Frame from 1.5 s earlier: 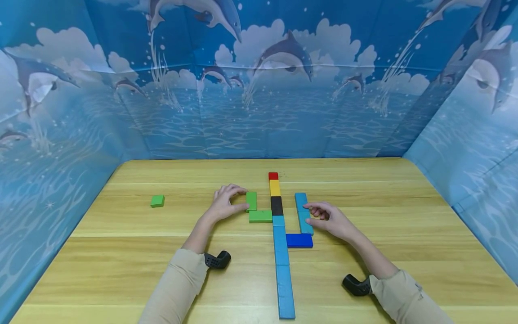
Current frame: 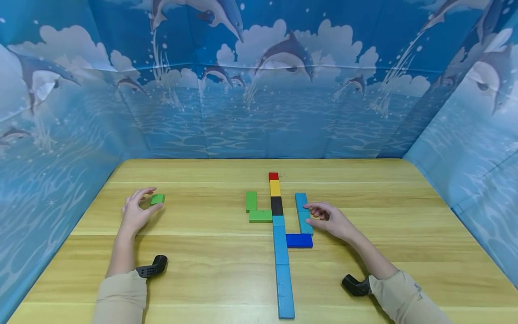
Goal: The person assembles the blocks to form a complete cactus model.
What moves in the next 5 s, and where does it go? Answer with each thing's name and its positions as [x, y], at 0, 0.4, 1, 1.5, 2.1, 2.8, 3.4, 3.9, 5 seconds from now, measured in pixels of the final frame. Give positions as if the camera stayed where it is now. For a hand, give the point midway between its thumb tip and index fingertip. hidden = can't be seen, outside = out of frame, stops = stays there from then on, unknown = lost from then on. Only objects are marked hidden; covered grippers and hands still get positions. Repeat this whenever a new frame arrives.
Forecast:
small green square block: [159, 199] [159, 199] [159, 200] [168, 195] [207, 183] [243, 182] [250, 184] stops
left hand: [168, 196] [163, 200] [163, 200] [174, 195] [213, 183] [249, 182] [256, 184] stops

